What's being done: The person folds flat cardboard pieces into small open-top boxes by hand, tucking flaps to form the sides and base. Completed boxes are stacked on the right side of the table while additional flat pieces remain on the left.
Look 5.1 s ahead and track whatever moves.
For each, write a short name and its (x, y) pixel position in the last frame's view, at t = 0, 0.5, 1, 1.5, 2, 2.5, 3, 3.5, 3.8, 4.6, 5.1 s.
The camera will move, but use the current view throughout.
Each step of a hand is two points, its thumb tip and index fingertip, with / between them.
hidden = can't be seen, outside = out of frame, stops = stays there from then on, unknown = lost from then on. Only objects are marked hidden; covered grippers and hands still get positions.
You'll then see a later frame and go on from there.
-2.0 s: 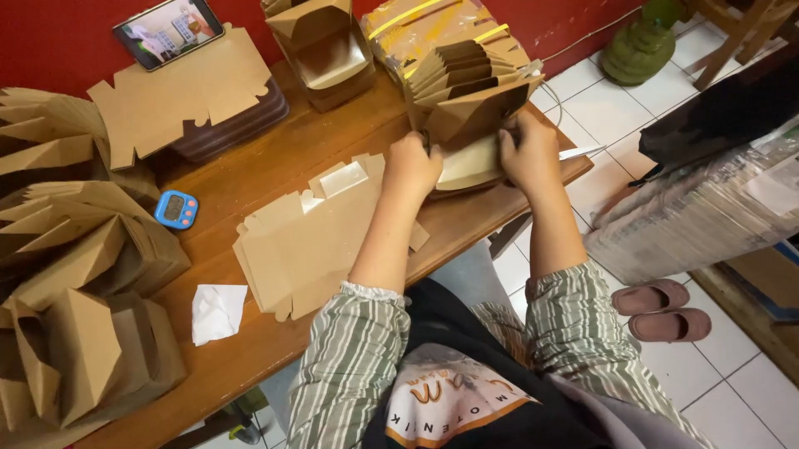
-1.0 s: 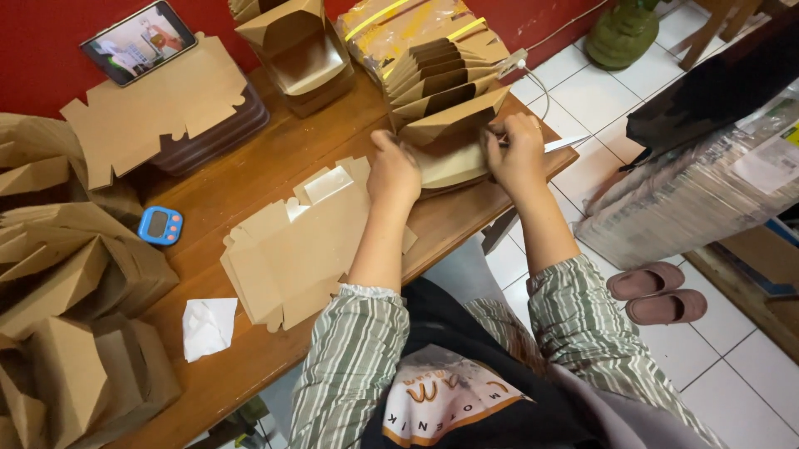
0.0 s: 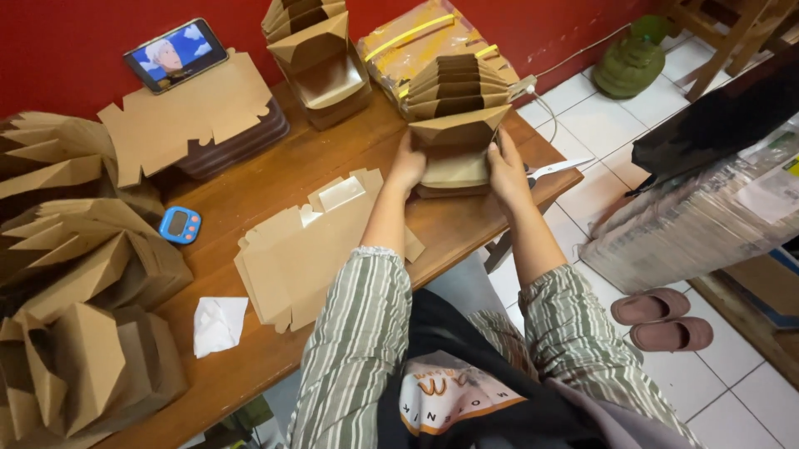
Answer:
brown die-cut cardboard box piece: (322, 249) (339, 239) (341, 243) (317, 238) (250, 233) (267, 237) (254, 256) (257, 264) (244, 260) (291, 235) (269, 238)
left hand: (423, 161)/(414, 128) (317, 258)/(303, 221) (312, 304)/(302, 280) (301, 292)/(303, 286) (297, 281)/(295, 267) (305, 283)/(299, 272) (313, 282)/(305, 273) (317, 289)/(310, 281) (311, 280)/(306, 281) (280, 285)/(281, 268) (284, 280)/(286, 273)
right hand: (491, 145)/(498, 123) (358, 275)/(339, 244) (331, 305)/(326, 289) (314, 281)/(298, 277) (296, 302)/(282, 288) (303, 300)/(314, 281) (308, 273)/(321, 266) (306, 263)/(311, 261) (303, 265)/(315, 262) (294, 268)/(276, 239) (287, 267)/(284, 267)

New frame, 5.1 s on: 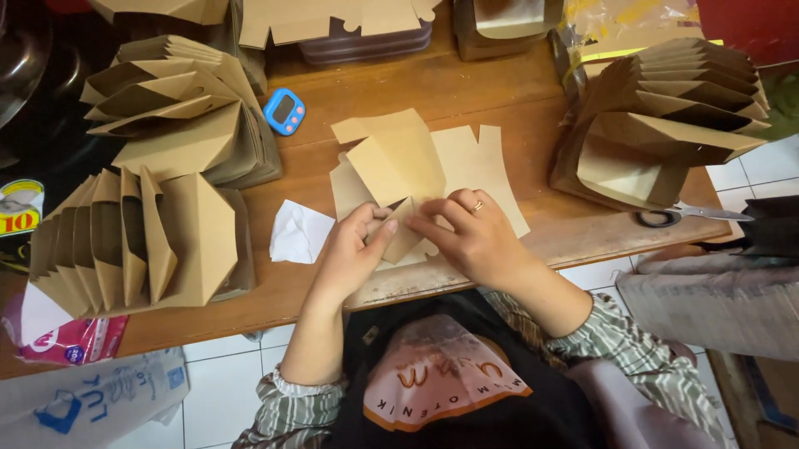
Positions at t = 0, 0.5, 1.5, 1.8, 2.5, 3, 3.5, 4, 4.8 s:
brown die-cut cardboard box piece: (397, 177) (390, 179) (403, 168) (423, 178) (402, 222) (394, 228) (385, 170) (395, 216) (391, 222)
left hand: (394, 227)/(394, 218) (395, 235)/(396, 226) (358, 228)/(361, 225) (393, 220)/(398, 201) (419, 218)/(396, 205) (434, 206)/(428, 191) (446, 188)/(451, 192) (414, 226)/(408, 218) (403, 210)/(411, 200)
right hand: (423, 225)/(415, 221) (436, 233)/(428, 234) (489, 173)/(478, 170) (439, 211)/(442, 216) (446, 193)/(462, 201) (462, 172)/(456, 161) (477, 186)/(475, 184) (432, 226)/(434, 190) (443, 204)/(430, 201)

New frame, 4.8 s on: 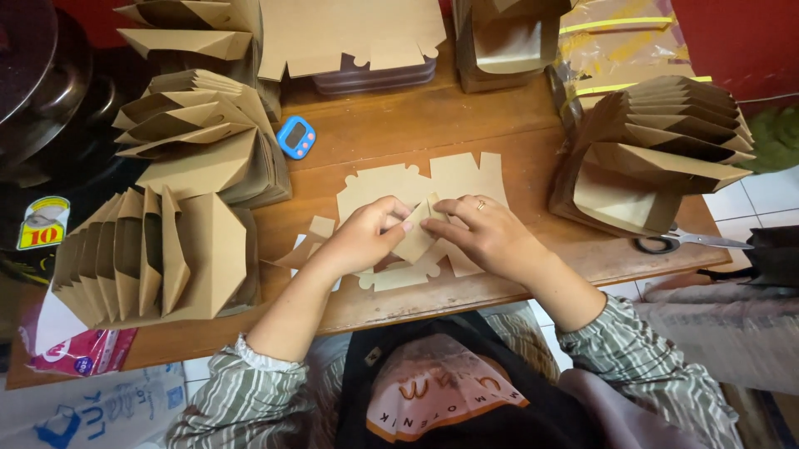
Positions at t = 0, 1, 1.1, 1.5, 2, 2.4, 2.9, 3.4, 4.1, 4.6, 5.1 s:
brown die-cut cardboard box piece: (392, 241) (390, 248) (389, 246) (400, 205) (403, 183) (401, 180) (403, 185) (411, 194) (425, 196) (432, 195) (435, 196)
left hand: (404, 230)/(412, 221) (412, 227)/(408, 215) (427, 232)/(421, 216) (401, 191)/(400, 182) (400, 206)/(389, 176) (417, 219)/(408, 208) (424, 218)/(418, 206) (431, 218)/(427, 220) (460, 247)/(446, 218) (418, 268)/(419, 270) (415, 224)/(414, 175)
right hand: (442, 224)/(430, 221) (421, 243)/(435, 229) (417, 252)/(434, 237) (414, 264)/(411, 239) (421, 237)/(427, 227) (430, 215)/(442, 216) (437, 212)/(448, 215) (442, 215)/(451, 215) (449, 218)/(456, 220) (516, 162)/(498, 148) (479, 165)/(470, 155)

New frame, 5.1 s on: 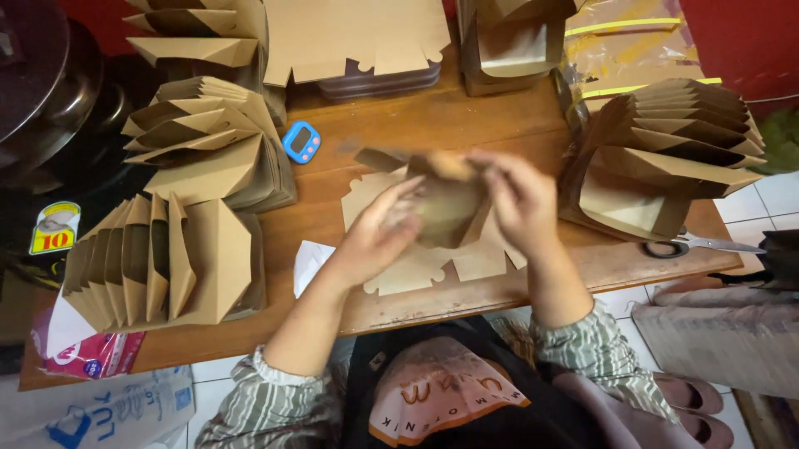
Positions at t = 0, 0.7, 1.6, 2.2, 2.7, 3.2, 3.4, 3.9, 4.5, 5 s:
brown die-cut cardboard box piece: (439, 200) (432, 200) (397, 236) (387, 240) (376, 218) (390, 208) (383, 202) (390, 208) (416, 225) (442, 197)
left hand: (419, 228)/(419, 178) (427, 195)/(425, 195) (439, 249)/(448, 238) (426, 250)/(432, 249) (414, 242)/(414, 241) (424, 240)/(424, 233) (423, 237)/(419, 230) (426, 245)/(426, 232) (381, 238)/(379, 233) (333, 204)/(334, 202)
right hand: (484, 169)/(474, 159) (470, 200)/(473, 198) (449, 235)/(457, 237) (438, 242)/(447, 242) (430, 243)/(429, 240) (432, 244)/(445, 239) (436, 239)/(442, 240) (433, 238)/(441, 242) (488, 200)/(485, 174) (499, 180)/(496, 176)

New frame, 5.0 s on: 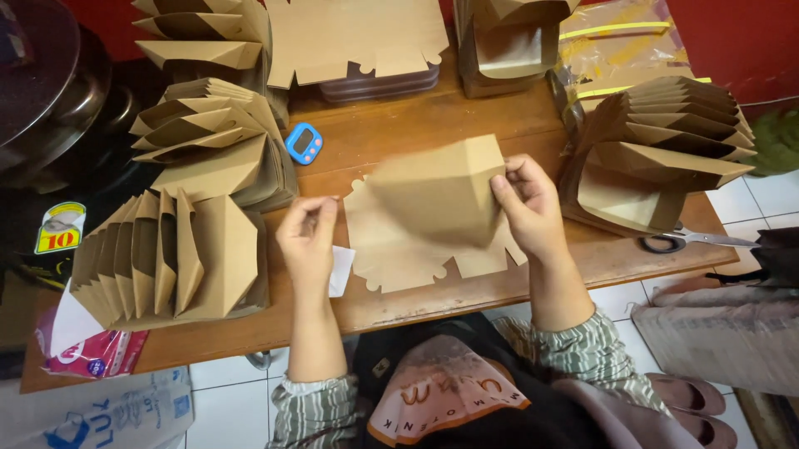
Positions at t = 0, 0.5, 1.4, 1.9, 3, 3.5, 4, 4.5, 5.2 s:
brown die-cut cardboard box piece: (442, 193) (413, 180) (385, 221) (372, 218) (368, 210) (367, 207) (366, 212) (366, 215) (373, 198)
left hand: (336, 200)/(337, 199) (413, 217)/(410, 222) (426, 228)/(429, 217) (424, 225)/(425, 216) (407, 226)/(408, 219) (407, 227)/(407, 215) (405, 226)/(404, 206) (399, 223)/(396, 202) (368, 220)/(375, 227)
right hand: (498, 175)/(495, 172) (437, 213)/(441, 204) (434, 218)/(440, 216) (430, 218)/(435, 218) (418, 225)/(423, 226) (420, 223)/(422, 225) (418, 220)/(425, 227) (409, 218)/(414, 222) (417, 245)/(399, 228)

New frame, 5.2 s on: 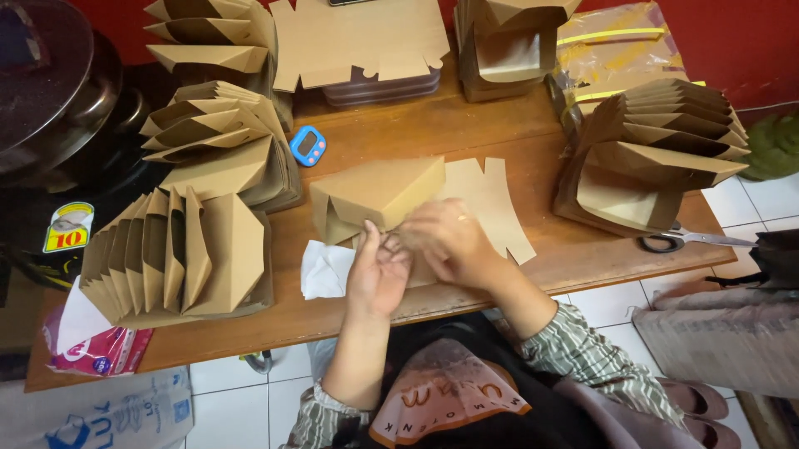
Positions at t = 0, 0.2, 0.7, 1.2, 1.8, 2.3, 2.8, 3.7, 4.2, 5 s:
brown die-cut cardboard box piece: (376, 200) (383, 203) (435, 234) (430, 275) (438, 291) (443, 302) (439, 302) (439, 292) (443, 293) (445, 298)
left hand: (372, 221)/(378, 228) (370, 223)/(370, 231) (384, 252)/(428, 252) (345, 239)/(381, 204) (392, 235)/(390, 249) (386, 240)/(390, 270) (399, 240)/(403, 258) (410, 238)/(411, 240) (417, 246)/(418, 240) (418, 247)/(415, 246)
right hand: (419, 244)/(402, 227) (444, 212)/(471, 161) (468, 230)/(481, 196) (495, 205)/(459, 189) (457, 231)/(461, 234) (473, 227)/(468, 242) (466, 227)/(463, 246) (456, 227)/(456, 233) (455, 237)/(454, 232) (457, 240)/(460, 238)

